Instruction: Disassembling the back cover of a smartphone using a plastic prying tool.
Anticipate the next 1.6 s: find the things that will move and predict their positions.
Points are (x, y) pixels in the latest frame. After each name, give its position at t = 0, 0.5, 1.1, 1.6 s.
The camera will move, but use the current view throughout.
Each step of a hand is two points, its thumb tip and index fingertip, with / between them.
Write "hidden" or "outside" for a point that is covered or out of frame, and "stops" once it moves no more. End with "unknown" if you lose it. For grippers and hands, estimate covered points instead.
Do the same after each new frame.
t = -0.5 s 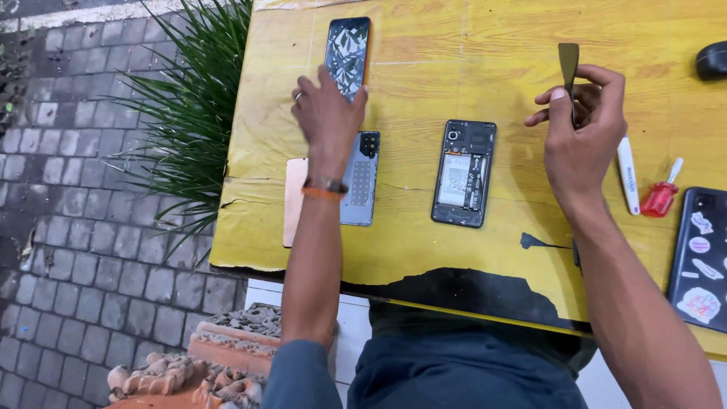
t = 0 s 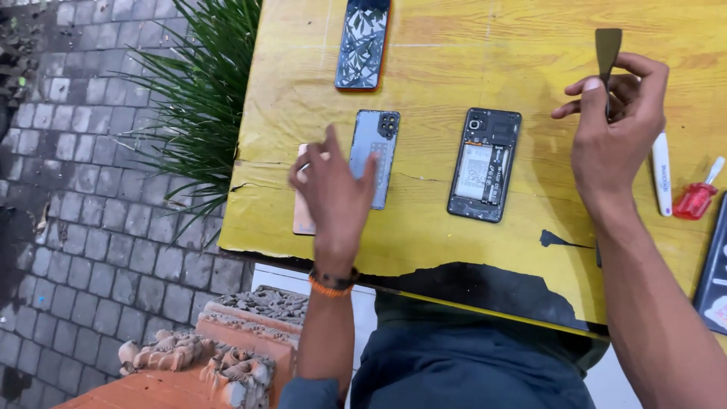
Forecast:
pink phone-shaped panel: (309, 191) (318, 145) stops
dark flat prying tool: (607, 66) (605, 68) (669, 45) (587, 53)
left hand: (375, 153)/(332, 128) (333, 156)/(318, 134) (384, 174)/(361, 154) (496, 232)/(460, 183)
right hand: (595, 77)/(609, 63) (594, 79)/(608, 64) (678, 67)/(649, 50) (577, 67)/(594, 53)

